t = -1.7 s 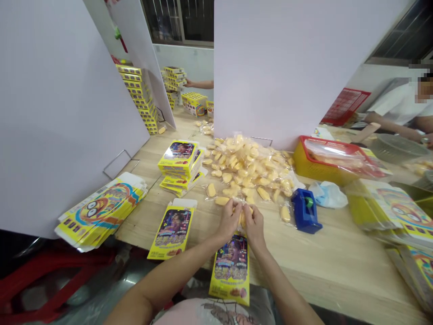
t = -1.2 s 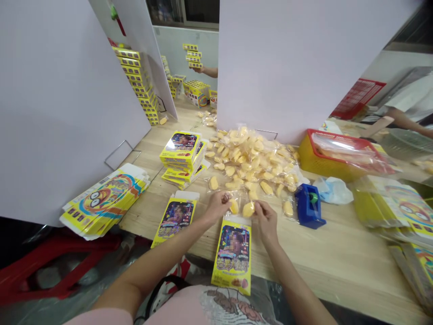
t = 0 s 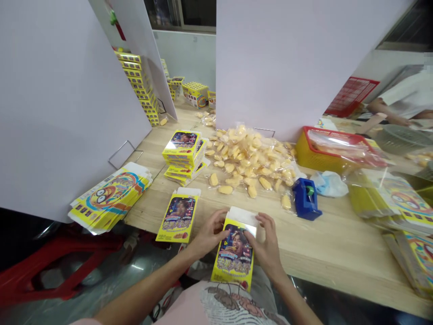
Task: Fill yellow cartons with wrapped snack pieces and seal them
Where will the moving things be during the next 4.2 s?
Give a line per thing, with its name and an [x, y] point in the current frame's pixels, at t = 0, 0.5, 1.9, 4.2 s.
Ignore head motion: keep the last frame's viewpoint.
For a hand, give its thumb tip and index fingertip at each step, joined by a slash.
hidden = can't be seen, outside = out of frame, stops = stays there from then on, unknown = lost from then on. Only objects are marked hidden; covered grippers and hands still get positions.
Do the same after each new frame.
yellow snack carton: [235, 252] [236, 264] [237, 265] [239, 245]
left hand: [231, 233]/[230, 213] [231, 238]/[233, 239] [233, 238]/[234, 228] [243, 223]/[238, 214]
right hand: [249, 231]/[255, 222] [251, 244]/[250, 243] [252, 244]/[253, 236] [319, 212]/[311, 213]

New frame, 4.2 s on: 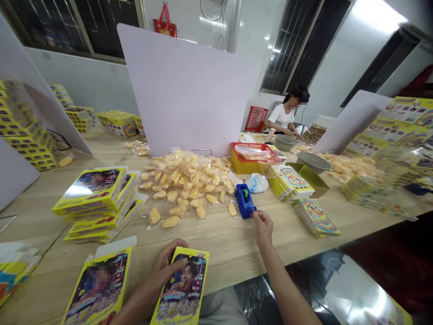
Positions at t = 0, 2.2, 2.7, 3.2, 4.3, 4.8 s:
yellow snack carton: [181, 289] [229, 245] hidden hidden hidden hidden
yellow snack carton: [99, 289] hidden [104, 295] [174, 302] [185, 305] [185, 305]
wrapped yellow snack piece: [170, 221] [170, 221] [170, 221] [170, 221] [174, 232] [188, 241]
wrapped yellow snack piece: [200, 212] [200, 212] [200, 212] [200, 212] [204, 227] [193, 239]
left hand: [190, 258]/[186, 249] [185, 237]/[183, 222] [123, 267]/[109, 262] [170, 278]/[166, 255] [177, 228]/[177, 225] [186, 225]/[189, 235]
right hand: [255, 212]/[252, 215] [244, 246]/[245, 250] unknown

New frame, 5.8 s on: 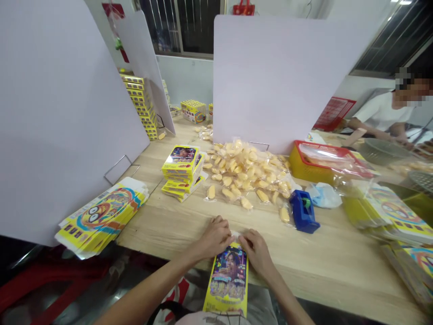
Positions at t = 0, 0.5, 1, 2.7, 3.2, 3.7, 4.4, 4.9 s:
yellow snack carton: [229, 277] [228, 271] [228, 271] [233, 262] [233, 258] [233, 253] [234, 291] [234, 291]
wrapped yellow snack piece: [229, 193] [226, 193] [228, 208] hidden hidden hidden hidden hidden
left hand: [234, 239]/[230, 244] [225, 204]/[233, 195] [228, 196]/[229, 203] [231, 245]/[232, 246] unknown
right hand: [241, 237]/[243, 247] [244, 207]/[247, 198] [243, 207]/[250, 208] [225, 245]/[238, 249] unknown

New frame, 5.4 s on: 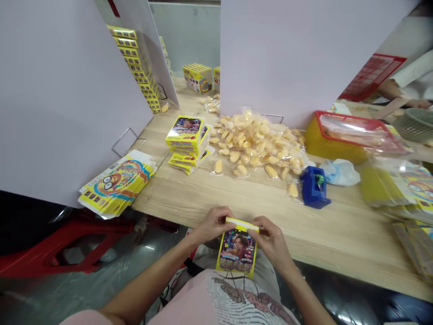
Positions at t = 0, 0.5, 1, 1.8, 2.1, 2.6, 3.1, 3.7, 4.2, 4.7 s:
yellow snack carton: [237, 249] [239, 249] [240, 243] [241, 233] [236, 232] [233, 241] [235, 245] [289, 215] hidden hidden
left hand: [236, 225]/[234, 225] [238, 223]/[236, 226] [240, 222]/[239, 218] [242, 216]/[240, 205] [245, 214]/[243, 206] [250, 229]/[253, 220] [251, 234]/[255, 225] [249, 191]/[245, 178] [206, 168]/[202, 161] [198, 138]/[184, 120]
right hand: [251, 229]/[251, 230] [250, 225]/[253, 230] [276, 218]/[275, 210] [325, 201]/[318, 202] [315, 204]/[310, 208] [254, 226]/[261, 229] [258, 229]/[259, 234] [306, 227]/[308, 229] unknown

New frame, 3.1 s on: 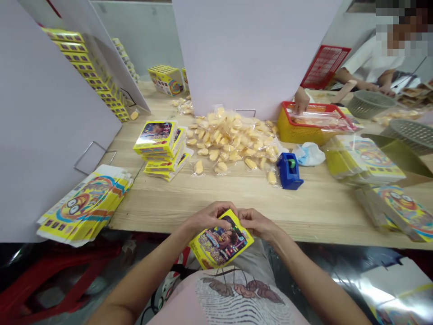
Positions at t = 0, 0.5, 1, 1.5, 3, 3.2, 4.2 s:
yellow snack carton: [221, 241] [268, 202] hidden hidden hidden hidden hidden
yellow snack carton: [156, 134] [156, 134] [156, 134] [153, 128] [219, 229] stops
wrapped yellow snack piece: [222, 167] [222, 167] [222, 167] [222, 167] [212, 176] [218, 181] [215, 181]
wrapped yellow snack piece: hidden hidden hidden hidden [222, 180] [227, 179] [244, 182]
left hand: [233, 228]/[238, 218] [230, 187]/[226, 175] [183, 172]/[178, 165] [170, 143]/[153, 126] [210, 167]/[212, 172] [216, 171]/[217, 175] [215, 169]/[215, 175]
right hand: [242, 221]/[244, 225] [283, 210]/[286, 211] unknown

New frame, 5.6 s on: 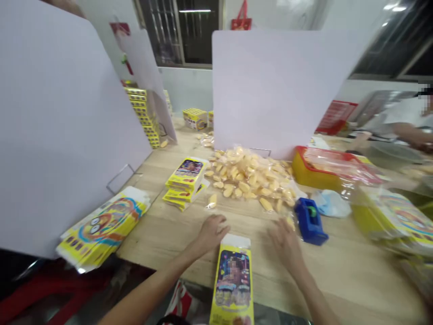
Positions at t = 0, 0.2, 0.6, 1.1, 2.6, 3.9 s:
yellow snack carton: [233, 282] [233, 282] [233, 282] [233, 282] [231, 289] [237, 310]
wrapped yellow snack piece: [212, 200] [211, 200] [211, 201] [238, 223] hidden hidden
wrapped yellow snack piece: [290, 222] [282, 222] [269, 234] [242, 225] hidden hidden
left hand: [226, 227]/[226, 224] [216, 204]/[214, 201] [215, 204]/[208, 199] [237, 206]/[233, 214] [235, 250]/[230, 251] [230, 274]/[231, 270]
right hand: [267, 232]/[268, 226] [271, 230]/[275, 226] [269, 225]/[278, 233] [243, 212]/[243, 218] [237, 247]/[239, 253] [251, 276]/[252, 269]

